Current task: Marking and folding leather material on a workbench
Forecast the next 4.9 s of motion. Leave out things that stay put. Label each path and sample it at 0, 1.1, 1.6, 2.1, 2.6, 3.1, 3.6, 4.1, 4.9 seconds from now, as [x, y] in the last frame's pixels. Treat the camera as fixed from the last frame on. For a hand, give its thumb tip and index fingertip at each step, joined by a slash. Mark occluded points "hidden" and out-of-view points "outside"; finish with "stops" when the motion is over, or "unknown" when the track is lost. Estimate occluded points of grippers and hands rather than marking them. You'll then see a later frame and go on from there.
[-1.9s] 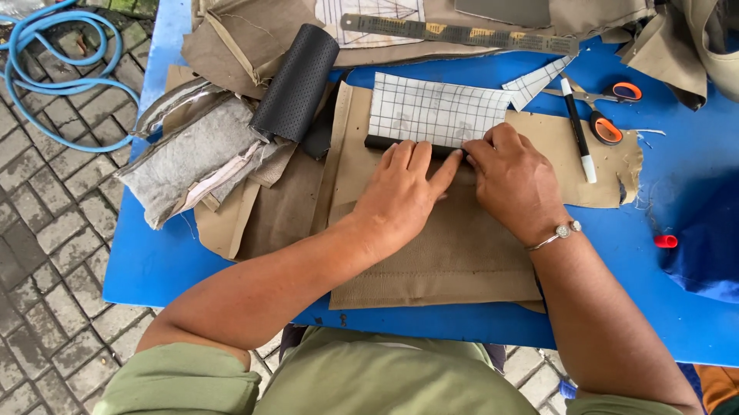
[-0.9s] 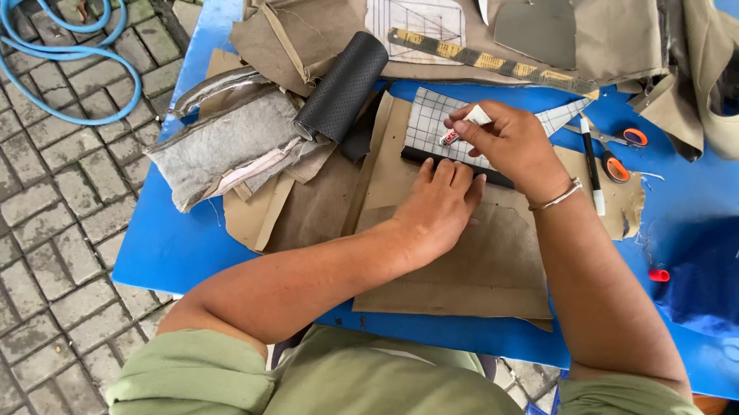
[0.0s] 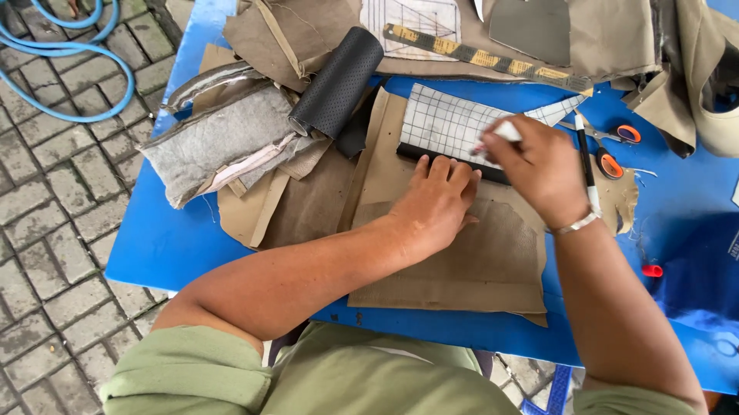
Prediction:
small white and red glue tube: [497, 136] [442, 126] [559, 157] hidden hidden hidden [513, 164] [422, 124] [448, 132]
left hand: [472, 221]/[474, 177] [465, 218]/[471, 180] [468, 204]/[473, 176] [444, 165]/[453, 163] [444, 169]/[446, 171] [478, 218]/[474, 174] [477, 228]/[475, 172] [478, 226]/[469, 183] [473, 229]/[466, 183]
right hand: [483, 136]/[485, 132] [432, 130]/[432, 124] [546, 160]/[547, 153] [494, 184]/[499, 176] [504, 180]/[500, 178] [501, 177]/[501, 172] [513, 167]/[503, 156] [413, 118]/[412, 119] [438, 128]/[436, 127]

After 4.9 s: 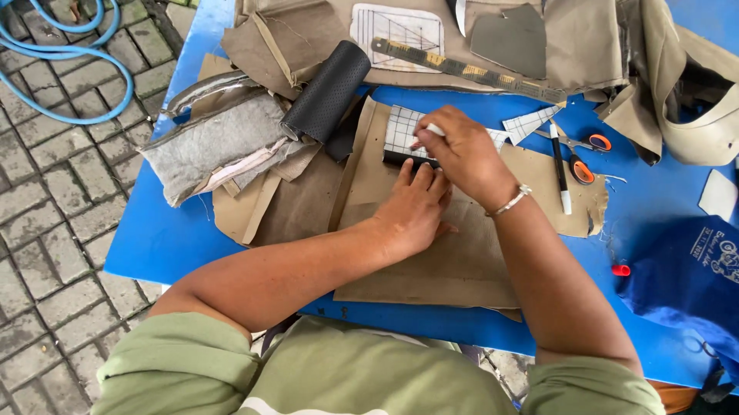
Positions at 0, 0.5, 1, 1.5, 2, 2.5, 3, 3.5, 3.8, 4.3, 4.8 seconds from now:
black leather piece with white grid backing: [436, 141] [446, 146] [448, 144] [452, 147] [453, 144] [450, 148] [449, 152] [441, 155] [429, 147] [438, 156] [444, 157]
small white and red glue tube: [427, 136] [521, 158] hidden hidden hidden hidden hidden [480, 134] [435, 111] [408, 133] [507, 159]
left hand: [453, 227]/[447, 184] [455, 227]/[454, 173] [450, 221]/[454, 173] [428, 170]/[437, 166] [428, 164]/[436, 165] [421, 166]/[435, 166] [449, 209]/[450, 178] [458, 229]/[457, 183] [455, 230]/[453, 184] [456, 228]/[451, 192] [455, 232]/[454, 182]
right hand: [418, 132]/[416, 131] [515, 150]/[514, 155] [473, 182]/[479, 168] [475, 183]/[478, 173] [476, 180]/[479, 170] [473, 180]/[477, 170] [475, 181]/[479, 175] [473, 135]/[456, 122] [427, 112]/[411, 104] [398, 129]/[393, 131] [496, 151]/[493, 151]

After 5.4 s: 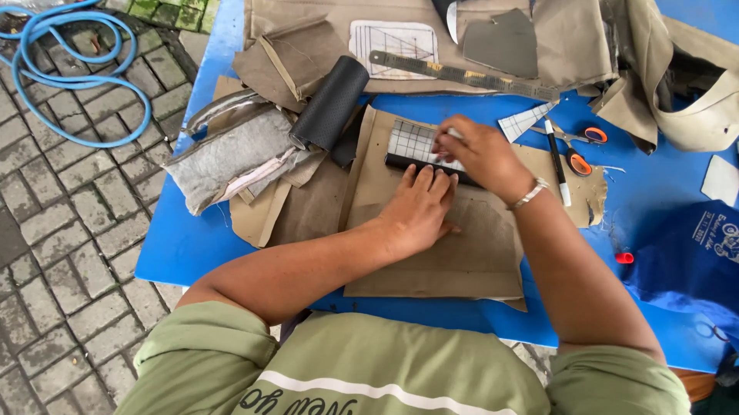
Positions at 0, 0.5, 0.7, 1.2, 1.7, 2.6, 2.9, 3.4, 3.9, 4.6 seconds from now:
black leather piece with white grid backing: [432, 151] [447, 155] [449, 152] [451, 152] [454, 160] [445, 158] [429, 152] [437, 155] [436, 155] [444, 157]
small white and red glue tube: [448, 141] hidden hidden hidden hidden [505, 144] [419, 124] [468, 146] [451, 130] [520, 161]
left hand: [456, 228]/[453, 180] [444, 209]/[453, 176] [444, 205]/[454, 178] [437, 168]/[435, 164] [437, 172]/[437, 169] [458, 218]/[453, 173] [457, 218]/[448, 176] stops
right hand: [436, 141]/[432, 137] [511, 169]/[507, 165] [470, 188]/[476, 172] [470, 182]/[474, 171] [479, 179]/[475, 177] [491, 150]/[480, 119] [405, 132]/[399, 116] [457, 156]/[455, 141] [433, 138]/[437, 120] [510, 167]/[508, 155]

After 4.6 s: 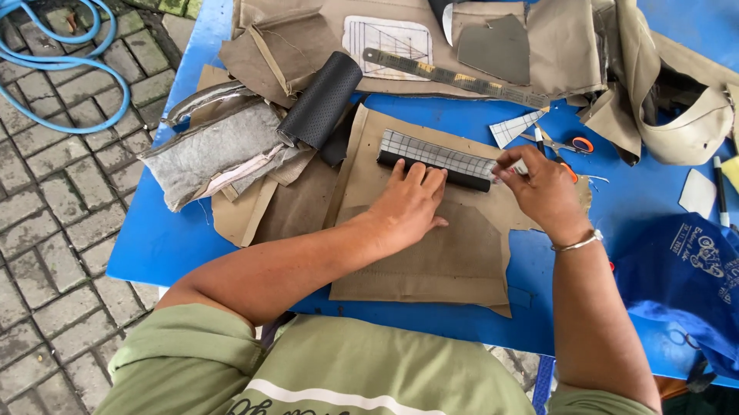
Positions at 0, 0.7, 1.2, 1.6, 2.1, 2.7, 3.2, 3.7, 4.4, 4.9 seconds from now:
small white and red glue tube: [512, 168] hidden hidden [399, 120] [486, 153] [400, 127] [507, 162] [500, 152] [490, 136] [399, 121]
left hand: [442, 223]/[441, 178] [451, 224]/[449, 170] [451, 217]/[445, 170] [448, 220]/[439, 181] [446, 216]/[443, 169] [445, 218]/[439, 178] [444, 217]/[443, 169] [445, 212]/[446, 162] [449, 211]/[444, 162] [447, 209]/[437, 174]
right hand: [502, 174]/[500, 161] [464, 177]/[464, 173] [486, 163]/[472, 128] [394, 125]/[377, 99] [481, 158]/[471, 135] [396, 134]/[384, 114] [502, 164]/[494, 146] [489, 181]/[481, 160] [483, 143]/[478, 113] [393, 121]/[387, 98]

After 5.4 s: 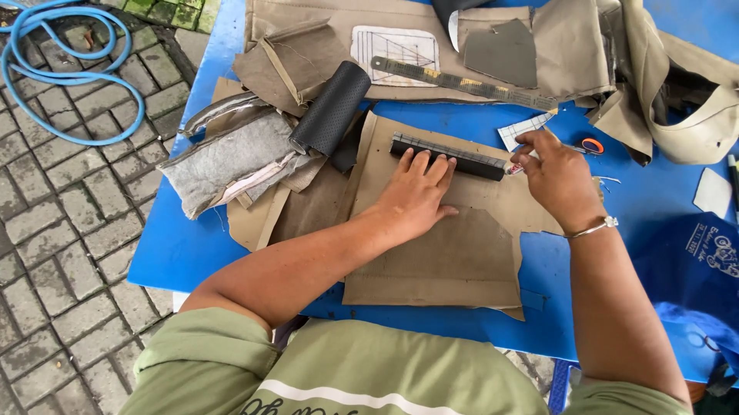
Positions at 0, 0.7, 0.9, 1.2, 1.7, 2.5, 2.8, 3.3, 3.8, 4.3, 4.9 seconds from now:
black leather piece with white grid backing: [448, 157] [442, 155] [447, 157] [451, 157] [445, 156] [448, 155] [448, 155] [455, 158] [453, 166] [463, 179] [445, 161]
small white and red glue tube: [520, 165] [455, 134] [501, 152] [529, 163] [453, 127] [480, 139] [472, 135] [529, 162] hidden hidden [537, 169]
left hand: [454, 211]/[450, 164] [452, 211]/[449, 165] [452, 213]/[450, 163] [453, 210]/[451, 163] [456, 209]/[453, 164] [452, 211]/[446, 162] [454, 210]/[447, 162] [453, 198]/[451, 157] [444, 180]/[443, 168] [438, 182]/[446, 166] [436, 177]/[446, 163]
right hand: [522, 158]/[519, 140] [452, 135]/[445, 113] [504, 147]/[501, 129] [532, 157]/[531, 140] [442, 122]/[440, 100] [476, 133]/[472, 116] [465, 133]/[461, 111] [531, 152]/[530, 135] [542, 158]/[548, 133] [500, 167]/[503, 157] [447, 201]/[451, 158]

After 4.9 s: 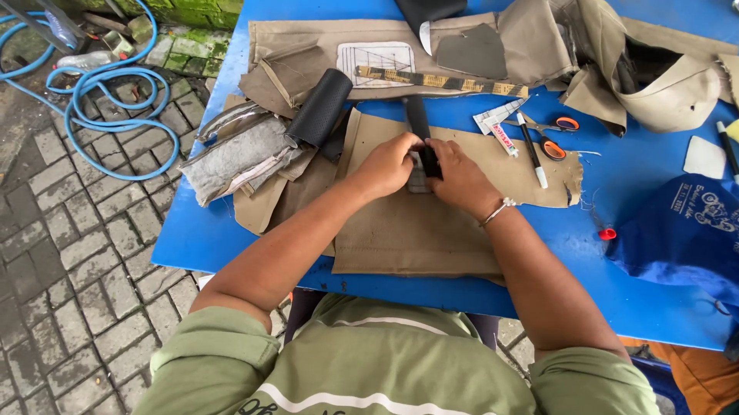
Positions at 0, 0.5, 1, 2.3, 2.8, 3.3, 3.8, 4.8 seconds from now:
black leather piece with white grid backing: [420, 143] [437, 163] [419, 145] [413, 146] [418, 149] stops
small white and red glue tube: [503, 139] [503, 139] [499, 137] [398, 164] [379, 168] [410, 162] [443, 164] [492, 165]
left hand: [412, 156]/[420, 144] [409, 166]/[407, 158] [409, 184]/[411, 170] [364, 178]/[385, 160] [360, 179]/[389, 165] [359, 179]/[388, 165] [361, 180]/[388, 178] [380, 191]/[390, 181]
right hand: [427, 180]/[428, 141] [469, 172]/[444, 152] [504, 154]/[510, 137] [383, 180]/[385, 166] [370, 179]/[373, 171] [397, 174]/[405, 172] [429, 173]/[442, 168] [477, 173]/[481, 174]

